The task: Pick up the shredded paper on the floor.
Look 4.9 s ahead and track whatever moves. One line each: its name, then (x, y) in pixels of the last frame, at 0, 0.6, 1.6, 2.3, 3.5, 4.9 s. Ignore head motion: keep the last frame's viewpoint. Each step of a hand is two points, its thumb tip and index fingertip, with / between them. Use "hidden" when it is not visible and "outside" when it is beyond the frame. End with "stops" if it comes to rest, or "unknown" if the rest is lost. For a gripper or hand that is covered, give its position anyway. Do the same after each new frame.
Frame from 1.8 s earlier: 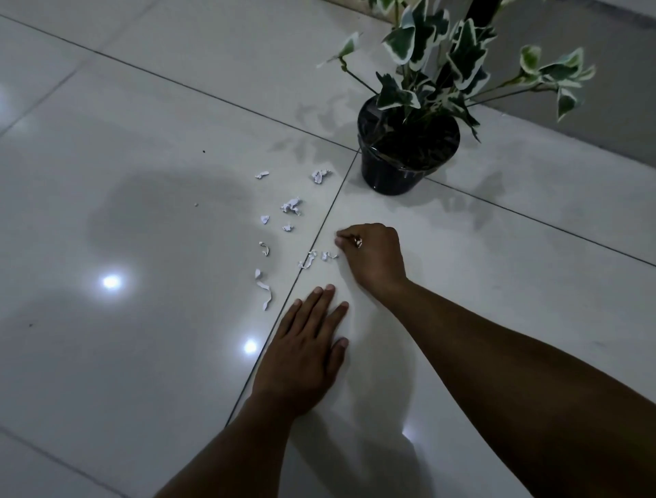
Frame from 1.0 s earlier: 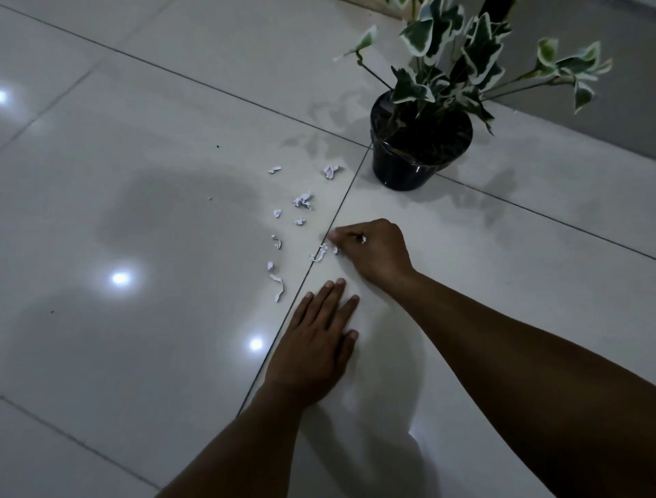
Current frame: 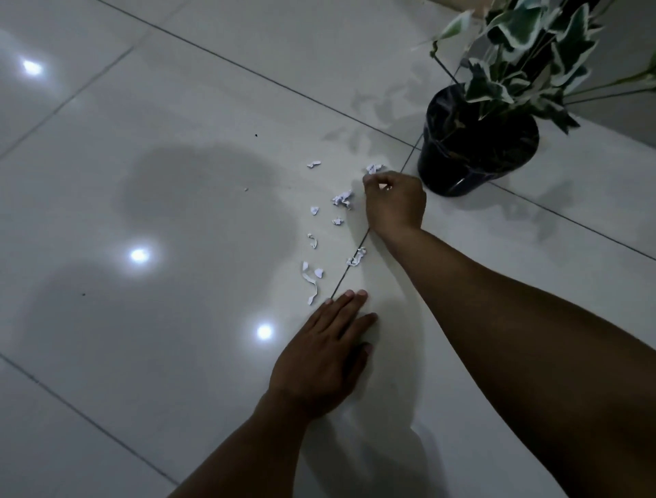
shredded white paper: (381, 185) (349, 197) (324, 207) (382, 233) (370, 244) (355, 227)
right hand: (369, 175)/(366, 183) (371, 145)/(366, 168) (335, 158)/(337, 177) (360, 220)/(363, 222) (385, 196)/(380, 231) (347, 199)/(333, 199)

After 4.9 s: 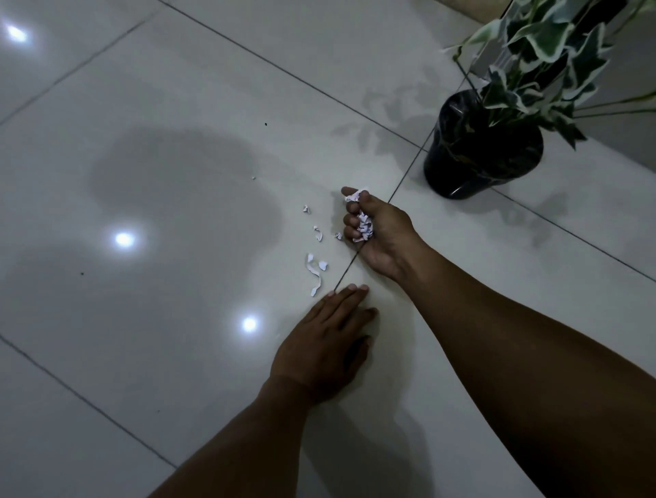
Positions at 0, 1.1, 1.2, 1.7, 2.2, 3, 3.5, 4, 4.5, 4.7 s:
shredded white paper: (363, 223) (360, 228) (358, 234) (362, 230) (364, 223) (352, 225) (325, 203) (322, 217) (345, 225) (339, 232)
right hand: (358, 195)/(344, 194) (340, 214)/(338, 233) (335, 226)/(337, 230) (352, 205)/(354, 210) (354, 190)/(358, 206) (339, 196)/(344, 208) (318, 201)/(314, 203) (320, 191)/(317, 206) (315, 226)/(317, 228) (317, 236)/(317, 235)

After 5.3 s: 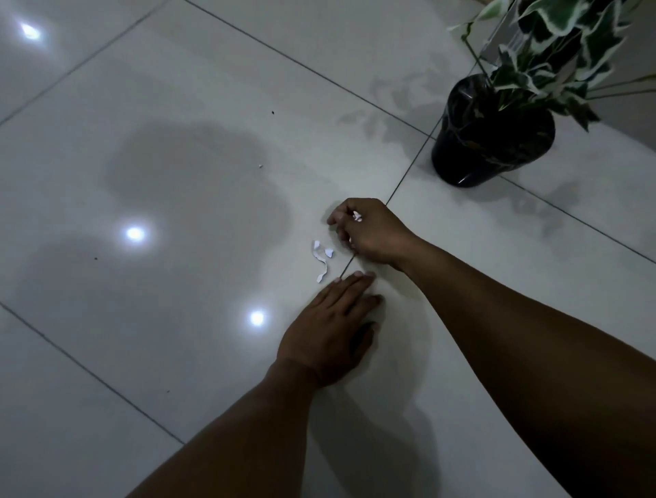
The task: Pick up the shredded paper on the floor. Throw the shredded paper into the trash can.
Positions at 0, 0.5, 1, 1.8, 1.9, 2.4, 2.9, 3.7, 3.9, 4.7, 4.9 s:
shredded white paper: (356, 217) (343, 254) (371, 211) (369, 229) (374, 226) (406, 213) hidden hidden hidden hidden hidden
left hand: (372, 324)/(376, 295) (373, 325)/(371, 296) (375, 323)/(379, 291) (374, 322)/(376, 295) (376, 323)/(378, 293) (375, 285)/(381, 278) outside unknown
right hand: (340, 213)/(333, 227) (315, 268)/(315, 250) (362, 206)/(347, 210) (363, 216)/(370, 236) (370, 207)/(376, 243) (420, 185)/(414, 232) outside unknown

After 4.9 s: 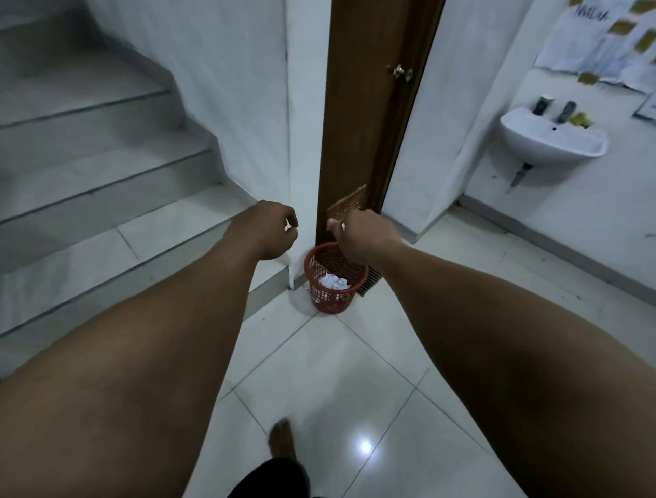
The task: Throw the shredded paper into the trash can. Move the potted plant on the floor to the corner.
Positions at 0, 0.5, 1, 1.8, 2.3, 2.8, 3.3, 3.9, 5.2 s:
shredded white paper: hidden hidden hidden (338, 251) (333, 280) (333, 280) (333, 280) (333, 280) hidden
left hand: (294, 228)/(294, 226) (320, 194)/(320, 195) (332, 203)/(331, 203) (330, 232)/(326, 229) (332, 226)/(329, 224) (332, 191)/(330, 192) (325, 136)/(324, 137) (303, 147)/(300, 145) outside
right hand: (331, 220)/(349, 239) (341, 188)/(352, 207) (338, 198)/(344, 211) (334, 234)/(337, 230) (336, 226)/(340, 230) (340, 195)/(343, 196) (344, 144)/(348, 147) (348, 159)/(353, 161) outside

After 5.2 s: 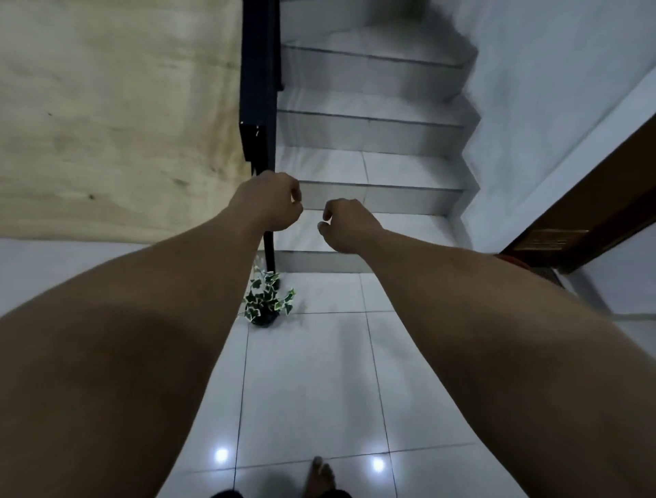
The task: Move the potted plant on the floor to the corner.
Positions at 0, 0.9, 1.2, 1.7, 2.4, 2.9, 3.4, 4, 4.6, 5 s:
ivy plant in black pot: (266, 302) (266, 302) (266, 302) (261, 302) (263, 302) (273, 297) (296, 252) (386, 16) outside outside
left hand: (298, 205)/(299, 202) (228, 328)/(230, 323) (240, 330)/(236, 328) (244, 308)/(247, 310) (254, 308)/(259, 309) (261, 301)/(270, 303) (276, 257)/(289, 256) (339, 29)/(360, 34) outside outside
right hand: (322, 223)/(326, 222) (279, 330)/(281, 328) (278, 330)/(280, 327) (276, 312)/(276, 307) (272, 307)/(274, 304) (283, 304)/(285, 298) (306, 262)/(310, 256) (400, 38)/(406, 41) outside outside

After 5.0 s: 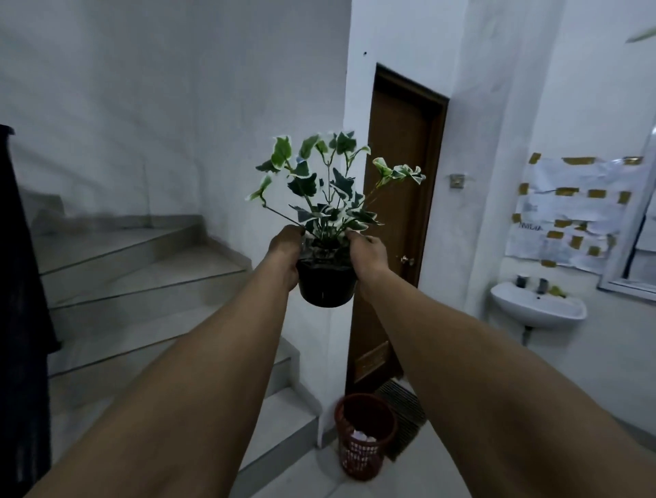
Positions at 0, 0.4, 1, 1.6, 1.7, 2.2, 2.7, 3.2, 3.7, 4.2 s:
ivy plant in black pot: (327, 224) (386, 218) (484, 226) (574, 218) (583, 221) (617, 225) outside outside outside outside
left hand: (304, 233)/(318, 238) (369, 225)/(378, 228) (467, 228)/(474, 235) (557, 220)/(566, 225) (564, 223)/(572, 227) (602, 225)/(608, 230) outside outside outside outside
right hand: (346, 231)/(349, 238) (397, 225)/(400, 232) (494, 231)/(496, 241) (586, 226)/(587, 236) (594, 228)/(596, 238) (626, 231)/(632, 242) outside outside outside outside

